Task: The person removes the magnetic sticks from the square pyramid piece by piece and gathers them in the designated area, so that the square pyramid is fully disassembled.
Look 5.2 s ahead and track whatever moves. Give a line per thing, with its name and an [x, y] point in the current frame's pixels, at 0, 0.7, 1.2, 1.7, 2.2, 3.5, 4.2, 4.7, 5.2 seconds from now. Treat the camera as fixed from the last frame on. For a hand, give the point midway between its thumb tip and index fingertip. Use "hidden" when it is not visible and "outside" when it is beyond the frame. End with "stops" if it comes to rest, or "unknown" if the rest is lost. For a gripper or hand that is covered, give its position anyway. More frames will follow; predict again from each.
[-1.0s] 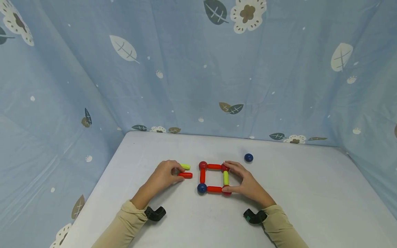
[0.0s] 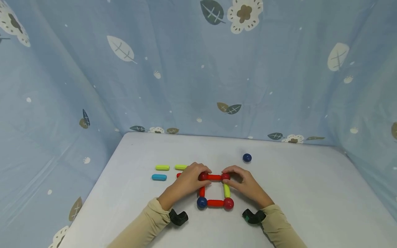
red magnetic stick: [215, 178] [215, 182] [215, 183] [216, 183] [216, 183] [215, 177] [190, 172] [169, 181] [164, 186]
red magnetic ball: [229, 203] [229, 211] stops
left hand: [210, 180] [212, 186] [213, 186] [213, 186] [213, 185] [213, 182] [187, 176] [164, 185] [160, 189]

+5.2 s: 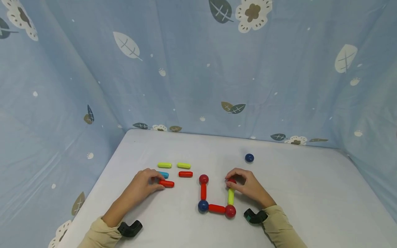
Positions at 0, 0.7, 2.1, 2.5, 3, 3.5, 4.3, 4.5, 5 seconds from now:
red magnetic stick: [203, 192] [203, 192] [204, 189] [205, 185] [216, 181] [216, 184] [216, 185] [216, 185] [216, 188]
red magnetic stick: [217, 209] [217, 209] [213, 208] [209, 207] [206, 199] [204, 199] [204, 198] [204, 198] [203, 201]
yellow-green magnetic stick: [231, 196] [231, 196] [231, 201] [228, 203] [223, 210] [219, 213] [218, 213] [218, 213] [216, 216]
red magnetic ball: [203, 179] [203, 179] [208, 177] [209, 176] [226, 178] [228, 182] stops
dark blue magnetic ball: [203, 206] [203, 206] [200, 202] [197, 196] [204, 183] stops
red magnetic ball: [231, 211] [231, 211] [226, 214] [220, 215] [209, 212] [204, 213] stops
red magnetic ball: [231, 183] [232, 183] [234, 188] [234, 192] [236, 207] [232, 213] [232, 213] [232, 213] [230, 217]
left hand: [162, 186] [161, 187] [204, 207] [205, 200] [209, 189] [211, 185] [213, 189] stops
right hand: [225, 184] [225, 183] [227, 186] [228, 183] [231, 177] [226, 183] stops

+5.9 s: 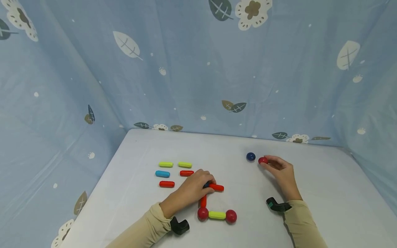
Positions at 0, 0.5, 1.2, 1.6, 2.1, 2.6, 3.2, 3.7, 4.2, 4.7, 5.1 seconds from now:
red magnetic stick: [216, 187] [216, 187] [216, 187] [217, 188] [218, 185] [219, 186] [219, 186] [214, 178] [210, 177] [210, 182] [209, 185]
red magnetic stick: [203, 200] [203, 200] [203, 200] [203, 200] [203, 200] [203, 200] [203, 200] [209, 199] [212, 196] [215, 199] [215, 201]
yellow-green magnetic stick: [217, 215] [217, 215] [217, 215] [217, 215] [217, 215] [217, 215] [217, 215] [220, 216] [221, 217] [223, 221] [223, 223]
dark blue magnetic ball: [206, 185] [206, 185] [206, 185] [206, 186] [207, 185] [207, 185] [207, 185] [209, 183] [217, 184] [220, 186] [220, 188]
red magnetic ball: [231, 216] [231, 216] [231, 216] [231, 216] [231, 216] [231, 216] [231, 216] [234, 220] [235, 223] [236, 229] [237, 231]
left hand: [214, 191] [213, 192] [213, 191] [214, 191] [216, 188] [215, 190] [215, 190] [217, 182] [214, 183] [213, 187] [212, 189]
right hand: [264, 161] [261, 164] [260, 164] [260, 164] [259, 164] [259, 164] [260, 164] [262, 162] [240, 169] [222, 188] [219, 190]

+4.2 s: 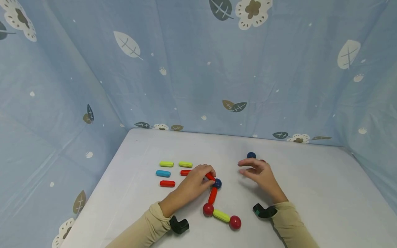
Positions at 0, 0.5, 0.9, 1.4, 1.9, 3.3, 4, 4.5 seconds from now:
red magnetic stick: [210, 177] [210, 181] [209, 185] [208, 187] [201, 183] [194, 179] stops
red magnetic ball: [235, 223] [236, 229] [237, 231] stops
left hand: [214, 182] [214, 187] [212, 189] [211, 192] [205, 188] [196, 182] [207, 185] [217, 205]
right hand: [241, 169] [222, 188] [219, 190] stops

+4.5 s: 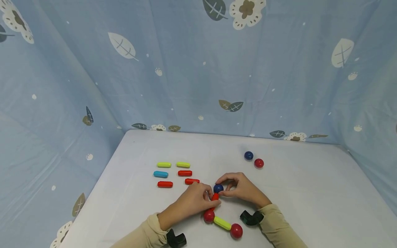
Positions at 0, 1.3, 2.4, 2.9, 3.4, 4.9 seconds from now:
red magnetic stick: [214, 201] [212, 202] [212, 202] [213, 202] [213, 202] [214, 191]
yellow-green magnetic stick: [223, 223] [221, 225] [222, 224] [222, 224] [222, 224] [224, 208]
dark blue magnetic ball: [218, 188] [230, 173] [270, 164] stops
red magnetic ball: [209, 216] [207, 216] [208, 216] [208, 216] [208, 216] [225, 193]
red magnetic ball: [236, 231] [235, 232] [235, 232] [235, 232] [235, 232] [224, 225]
left hand: [215, 205] [214, 206] [213, 206] [214, 205] [214, 206] [213, 194]
right hand: [217, 191] [229, 176] [271, 164] [271, 164] [272, 162] [223, 193]

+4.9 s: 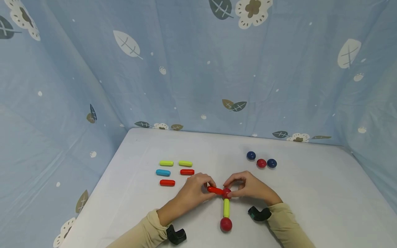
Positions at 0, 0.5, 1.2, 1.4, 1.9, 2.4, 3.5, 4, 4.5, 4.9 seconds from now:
red magnetic stick: [216, 191] [215, 191] [178, 185] [167, 187] [160, 192] stops
yellow-green magnetic stick: [226, 208] [228, 208] [229, 205] [229, 205] [229, 205] [229, 205] [225, 204] [221, 202] stops
red magnetic ball: [226, 225] [228, 224] [229, 221] [229, 221] [229, 221] [229, 221] [220, 219] [213, 215] stops
left hand: [215, 194] [214, 195] [177, 190] [165, 191] [158, 195] [157, 194] [217, 208] stops

